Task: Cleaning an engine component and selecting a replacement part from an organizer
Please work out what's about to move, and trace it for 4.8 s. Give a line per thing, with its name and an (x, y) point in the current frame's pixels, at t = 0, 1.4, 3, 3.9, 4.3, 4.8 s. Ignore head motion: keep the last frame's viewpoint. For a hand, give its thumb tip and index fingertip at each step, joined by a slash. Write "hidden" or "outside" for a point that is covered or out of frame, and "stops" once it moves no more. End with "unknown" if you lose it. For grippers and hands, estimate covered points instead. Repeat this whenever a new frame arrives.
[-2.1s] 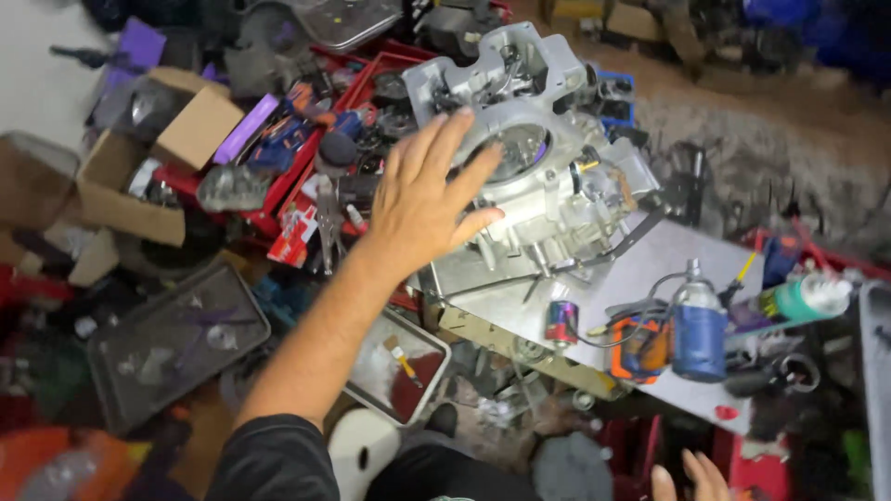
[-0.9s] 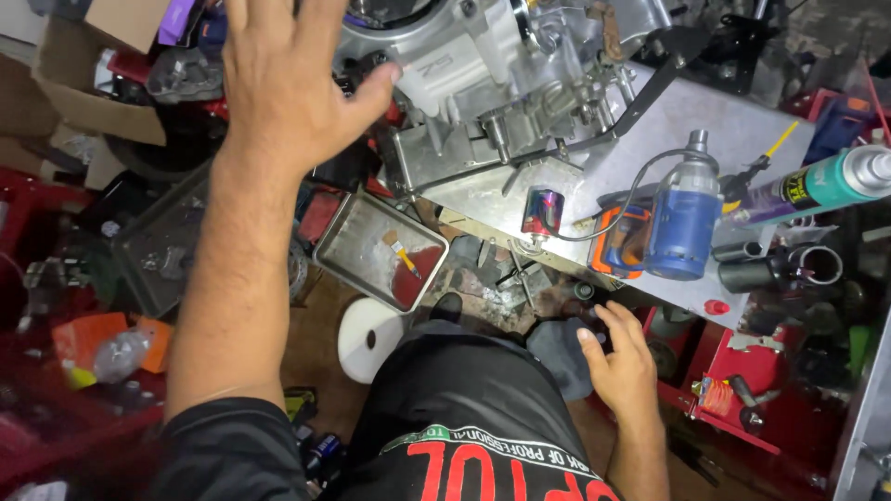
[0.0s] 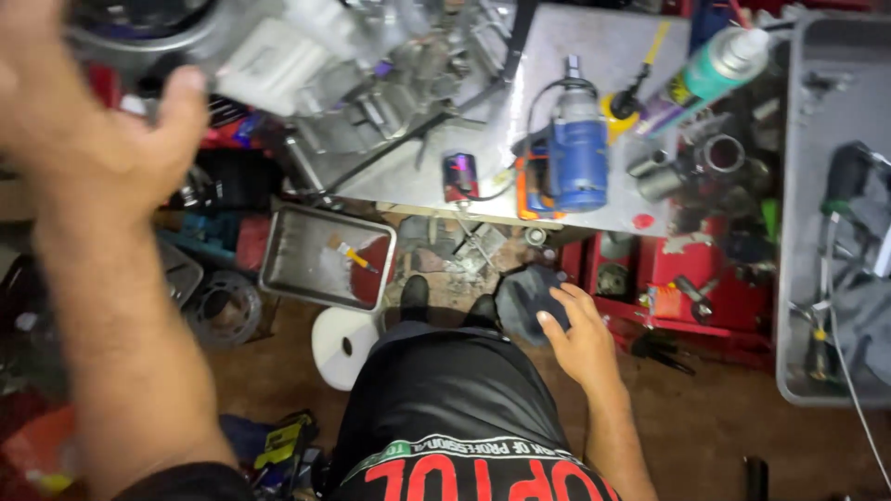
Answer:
iridescent red starter motor with cable: (459, 177) (459, 177) (459, 177) (459, 177) (457, 200) (428, 239)
grey cleaning rag: (866, 313) (866, 313) (866, 313) (866, 313) (866, 313) outside
right hand: (544, 317)/(552, 292) (594, 180)/(615, 157) (581, 255)/(589, 252) (621, 267)/(633, 254) (754, 274)/(769, 268) (890, 329)/outside

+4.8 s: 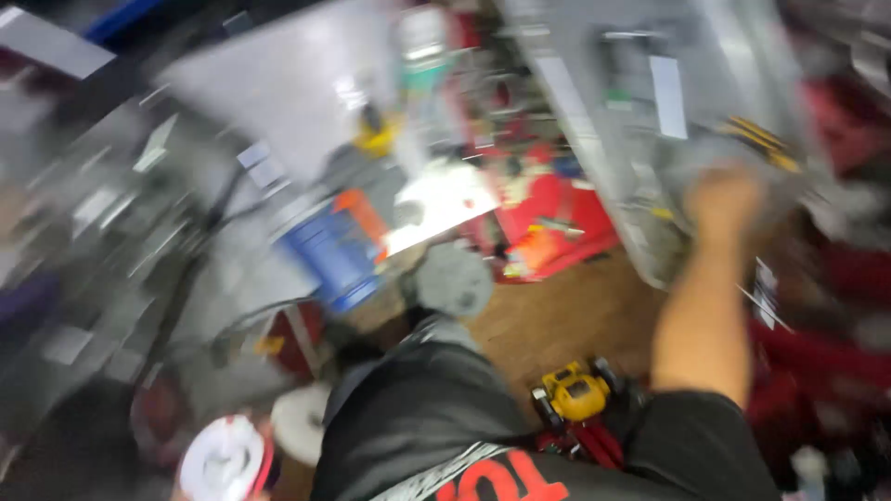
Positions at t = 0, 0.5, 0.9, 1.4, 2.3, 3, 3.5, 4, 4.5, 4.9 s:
iridescent red starter motor with cable: (258, 389) outside outside outside outside outside outside outside outside outside
grey cleaning rag: (707, 160) (652, 279) outside outside outside outside outside outside outside outside
right hand: (710, 176)/(717, 176) (588, 182)/(587, 171) outside outside outside outside outside outside outside outside

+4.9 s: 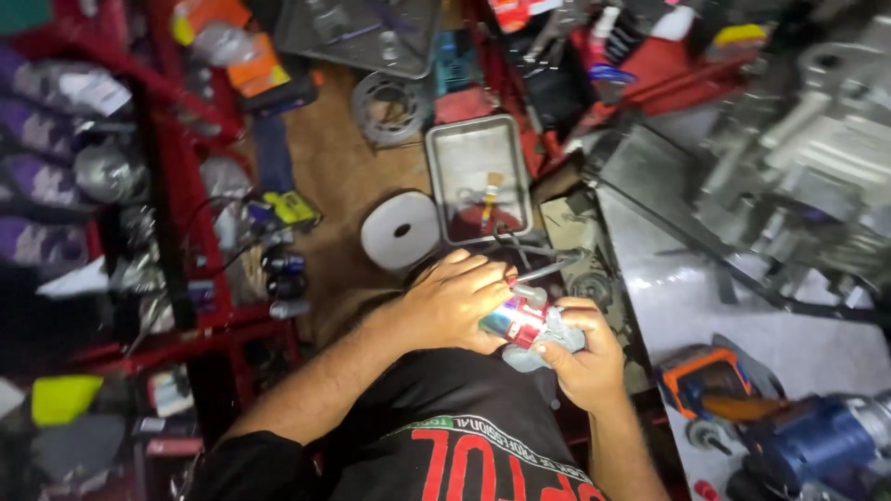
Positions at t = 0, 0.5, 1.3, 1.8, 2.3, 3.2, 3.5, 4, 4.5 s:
iridescent red starter motor with cable: (515, 319) (410, 325) (265, 274) (283, 258) (341, 250) (277, 278) (258, 318) (255, 328) (326, 375)
grey cleaning rag: (548, 342) (482, 350) (466, 363) (355, 273) (412, 269) (370, 276) (323, 302) (303, 315) (361, 380)
left hand: (512, 332)/(505, 293) (393, 341)/(381, 295) (260, 306)/(236, 255) (290, 270)/(256, 233) (333, 282)/(324, 222) (235, 307)/(283, 273) (217, 347)/(267, 304) (220, 363)/(271, 324) (315, 418)/(348, 367)
right hand: (536, 339)/(559, 323) (445, 353)/(462, 329) (582, 335)/(599, 309) (289, 287)/(275, 256) (358, 262)/(355, 259) (314, 268)/(307, 271) (242, 304)/(242, 314) (277, 334)/(259, 322) (347, 490)/(344, 451)

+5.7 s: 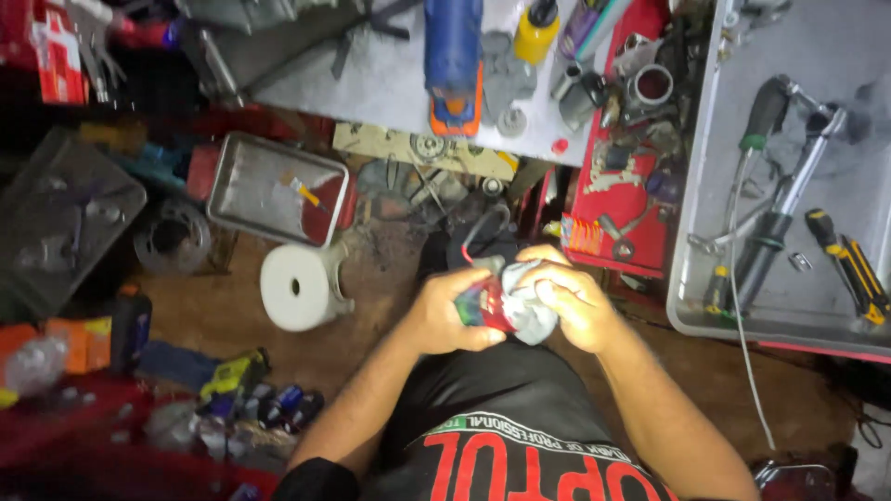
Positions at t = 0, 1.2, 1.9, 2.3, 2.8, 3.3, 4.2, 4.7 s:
iridescent red starter motor with cable: (487, 303) (399, 95) (423, 86) (440, 80) stops
grey cleaning rag: (529, 299) (492, 22) stops
large metal tool tray: (794, 167) (794, 167) (794, 167) (794, 167) (867, 177) (884, 179) (862, 210) (855, 221)
green O-ring kit box: (701, 163) (701, 163) (701, 163) (701, 163) (701, 163) (743, 178) (618, 187) (616, 198)
left hand: (499, 338)/(488, 277) (413, 98)/(395, 62) (405, 76)/(402, 66) (531, 208)/(519, 199) (734, 191)/(696, 192) (771, 213)/(720, 201) (599, 218)/(589, 198) (591, 223)/(583, 207)
right hand: (540, 286)/(517, 290) (682, 193)/(713, 186) (803, 333)/(780, 339) (769, 331)/(780, 324) (830, 359)/(822, 338) (834, 354)/(822, 334) (784, 347)/(786, 339) (809, 347)/(806, 336)

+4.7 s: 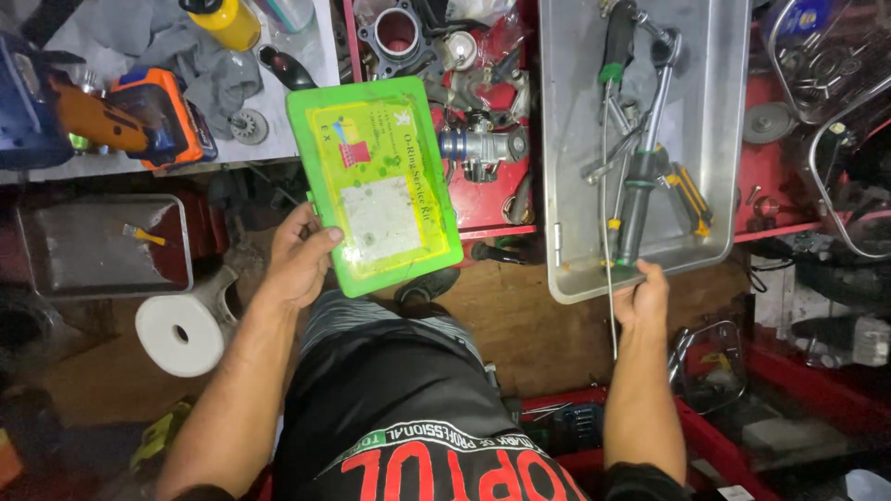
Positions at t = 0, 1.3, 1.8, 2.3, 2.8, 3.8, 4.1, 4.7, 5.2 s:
large metal tool tray: (643, 125) (614, 160) stops
green O-ring kit box: (374, 185) (453, 174) (462, 178) (469, 182) (468, 172) (473, 145) (481, 161) (502, 174) (498, 143)
left hand: (340, 229)/(333, 210) (418, 193)/(413, 178) (405, 178)/(413, 170) (415, 188)/(416, 177) (413, 187)/(416, 183) (423, 205)/(431, 198) (453, 203)/(476, 195) (459, 202)/(457, 203) (493, 174)/(492, 176)
right hand: (633, 260)/(632, 249) (492, 227)/(504, 210) (493, 243)/(517, 220) (410, 248)/(464, 204) (401, 234)/(436, 180) (453, 197)/(478, 129) (478, 196)/(489, 127) (507, 201)/(510, 150) (496, 202)/(501, 151)

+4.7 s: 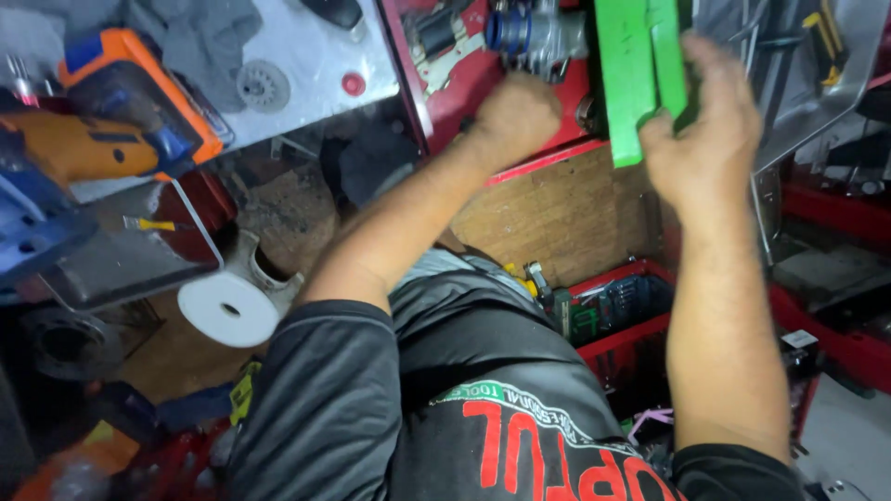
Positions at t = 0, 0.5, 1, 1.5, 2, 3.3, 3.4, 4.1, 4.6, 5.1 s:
green O-ring kit box: (640, 70) (624, 23) (607, 57) (607, 68) (602, 49) (622, 55) stops
grey cleaning rag: outside outside outside outside outside outside outside (556, 350) (415, 403) (411, 451)
left hand: (543, 110)/(539, 111) (586, 64)/(579, 66) (555, 63)/(548, 68) (488, 106)/(482, 114) (511, 113)/(515, 108) (501, 264)/(495, 229) (512, 276)/(502, 245) (588, 350)/(551, 335) (405, 361)/(386, 332) (416, 422)/(415, 408)
right hand: (671, 112)/(691, 37) (644, 113)/(665, 41) (614, 146)/(632, 77) (586, 161)/(600, 100) (594, 143)/(631, 70) outside outside (590, 354)/(556, 298) (430, 447)/(404, 408) (420, 466)/(404, 464)

